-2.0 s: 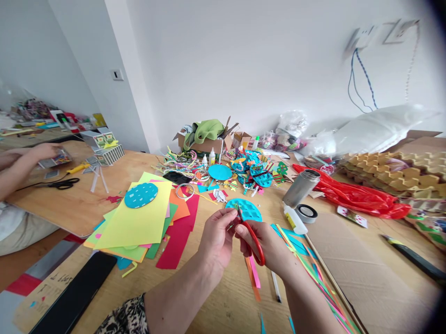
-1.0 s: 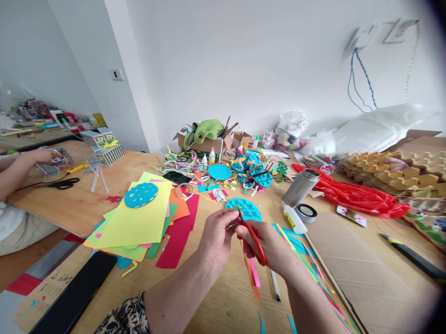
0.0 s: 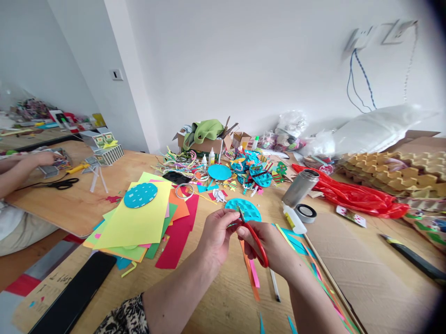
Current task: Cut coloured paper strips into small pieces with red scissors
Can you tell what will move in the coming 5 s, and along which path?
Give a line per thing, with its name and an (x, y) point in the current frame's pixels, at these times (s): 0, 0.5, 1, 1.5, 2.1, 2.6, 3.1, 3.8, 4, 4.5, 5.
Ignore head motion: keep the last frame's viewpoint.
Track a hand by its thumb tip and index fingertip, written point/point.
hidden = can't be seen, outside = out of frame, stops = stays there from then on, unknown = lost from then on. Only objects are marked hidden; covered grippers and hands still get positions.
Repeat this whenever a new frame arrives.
green paper strip: hidden (241, 217) (240, 216) (240, 217) (240, 217) (239, 217) (239, 218) (240, 219) (240, 220) (240, 222) (236, 251)
right hand: (234, 229)/(242, 244) (234, 229)/(247, 248) (235, 230)/(245, 245) (234, 230)/(246, 247) (234, 232)/(247, 247) (234, 231)/(246, 247) (235, 232)/(247, 248) (235, 233)/(248, 248) (235, 233)/(248, 249) stops

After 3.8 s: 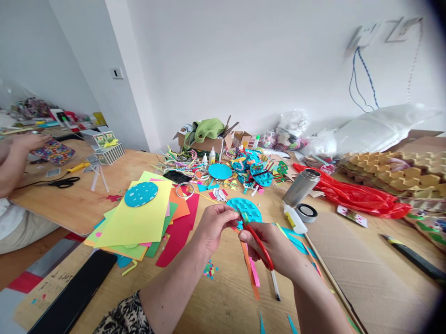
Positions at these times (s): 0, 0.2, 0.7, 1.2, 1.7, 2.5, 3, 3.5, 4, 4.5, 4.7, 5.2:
green paper strip: (240, 218) (240, 219) (240, 222) (236, 250) stops
left hand: (240, 214)/(239, 217) (240, 214)/(239, 217) (241, 218)/(239, 219) (238, 216)/(237, 218) (239, 217)/(239, 220) (239, 218)/(238, 220) (231, 206)/(229, 207) (240, 212)/(238, 213) (239, 211)/(237, 213) (240, 213)/(239, 213) stops

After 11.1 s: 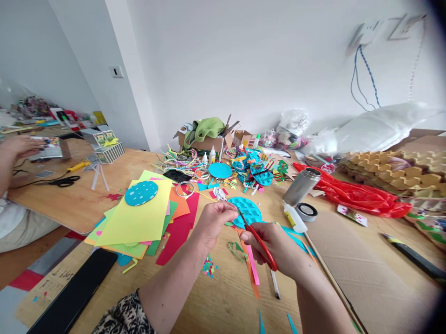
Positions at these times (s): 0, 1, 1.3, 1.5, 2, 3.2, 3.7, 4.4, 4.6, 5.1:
red-handled scissors: (258, 238) (259, 240) (263, 229) (264, 223) (264, 224) (277, 223) (276, 227) (230, 235) (220, 239) (252, 272)
left hand: (238, 215)/(239, 213) (237, 214)/(238, 213) (240, 215)/(241, 215) (244, 218)/(244, 219) (245, 218)/(247, 224) (204, 259)/(203, 265) (199, 257)/(198, 267) (196, 244)/(202, 243) (191, 241)/(199, 239) (193, 242)/(200, 240)
right hand: (238, 234)/(253, 250) (239, 236)/(253, 251) (243, 224)/(253, 238) (246, 220)/(251, 231) (250, 226)/(253, 231) (256, 218)/(262, 234) (255, 222)/(262, 236) (225, 239)/(225, 236) (218, 242)/(212, 236) (249, 282)/(240, 271)

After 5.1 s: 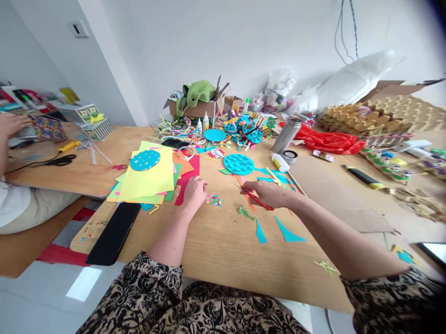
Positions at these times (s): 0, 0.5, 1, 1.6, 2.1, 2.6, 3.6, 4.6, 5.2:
red-handled scissors: (251, 194) (245, 209) (251, 196) (241, 221) (302, 280) (238, 191) (234, 179) (232, 195) (231, 194)
green paper strip: (245, 212) (242, 206) (238, 199) (222, 189) (222, 191) (229, 198) (214, 182) (217, 185) (217, 185)
left hand: (202, 187)/(207, 186) (204, 186)/(209, 185) (239, 201)/(234, 203) (222, 187)/(219, 191) (222, 186)/(219, 188) (232, 193)/(227, 195) (216, 181)/(213, 182) (216, 182)/(214, 185) (217, 182)/(216, 187)
right hand: (249, 199)/(241, 196) (246, 210)/(243, 210) (238, 198)/(242, 198) (244, 229)/(235, 224) (305, 278)/(289, 273) (224, 193)/(231, 189) (223, 176)/(228, 175) (217, 197)/(228, 203) (216, 195)/(227, 203)

